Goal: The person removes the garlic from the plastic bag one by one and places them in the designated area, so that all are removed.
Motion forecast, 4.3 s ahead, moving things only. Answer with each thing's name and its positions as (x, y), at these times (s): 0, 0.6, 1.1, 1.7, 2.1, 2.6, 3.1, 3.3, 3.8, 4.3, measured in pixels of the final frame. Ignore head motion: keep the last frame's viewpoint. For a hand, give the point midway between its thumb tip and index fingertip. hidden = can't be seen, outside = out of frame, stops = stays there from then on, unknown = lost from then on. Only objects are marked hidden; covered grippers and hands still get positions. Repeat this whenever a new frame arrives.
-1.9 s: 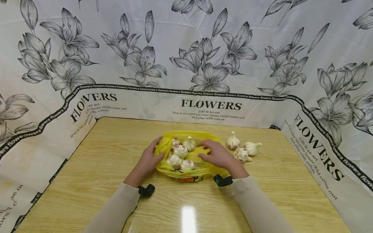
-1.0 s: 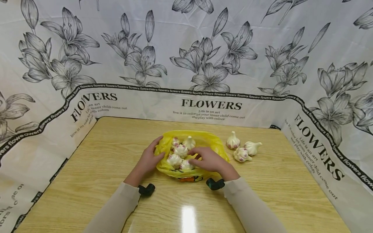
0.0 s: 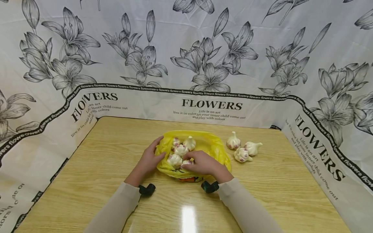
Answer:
white garlic bulb with purple streaks: (186, 164) (190, 164) (196, 163) (202, 155) (208, 151) (215, 149) (225, 148) (229, 148) (240, 147) (250, 147)
right hand: (187, 164) (192, 163) (198, 162) (205, 154) (211, 150) (220, 148) (230, 146) (234, 145) (245, 145) (255, 144)

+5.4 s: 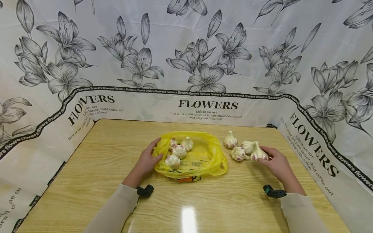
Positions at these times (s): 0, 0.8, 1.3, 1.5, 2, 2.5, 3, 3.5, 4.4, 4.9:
right hand: (263, 150) (263, 155) (264, 156) (263, 155) (263, 151) (252, 147) (243, 144) (233, 141) (215, 142) (207, 143)

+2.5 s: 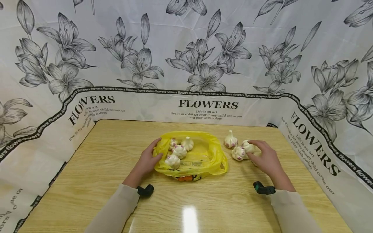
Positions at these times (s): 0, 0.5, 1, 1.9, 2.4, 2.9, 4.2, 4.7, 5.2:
right hand: (252, 147) (244, 144) (234, 141) (215, 142) (208, 142) (204, 142) (195, 142) (193, 141) (191, 142)

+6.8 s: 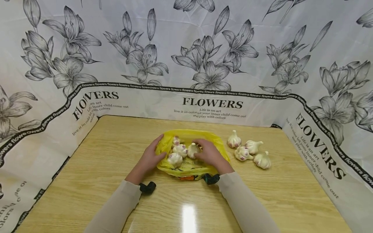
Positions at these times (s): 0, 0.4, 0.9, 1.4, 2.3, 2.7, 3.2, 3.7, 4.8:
cream white garlic bulb: (194, 151) (192, 152) (197, 151) (203, 151) (219, 153) (226, 154) (235, 155) (241, 159) (246, 167)
right hand: (198, 148) (196, 152) (200, 151) (206, 151) (222, 153) (229, 153) (237, 156) (243, 160) (248, 168)

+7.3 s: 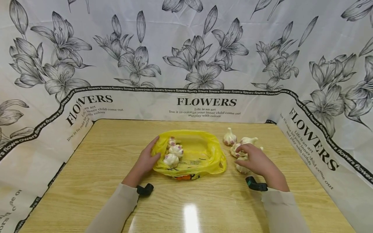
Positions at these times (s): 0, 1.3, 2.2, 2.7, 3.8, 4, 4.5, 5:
right hand: (241, 156) (216, 145) (201, 144) (191, 143) (180, 144) (178, 145) (179, 147) (182, 148)

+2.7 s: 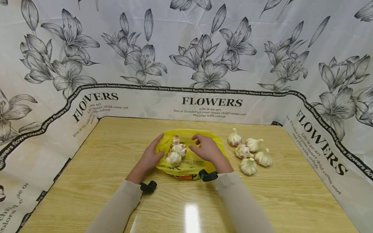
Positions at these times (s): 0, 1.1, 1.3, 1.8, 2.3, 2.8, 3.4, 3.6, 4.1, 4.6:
white garlic bulb with purple patches: (179, 150) (178, 149) (178, 148) (178, 148) (182, 149) (187, 150) (190, 152) (191, 152) (194, 155) (195, 156)
right hand: (196, 142) (184, 143) (183, 145) (184, 146) (186, 147) (190, 151) (192, 152) (192, 154) (198, 156) (198, 156)

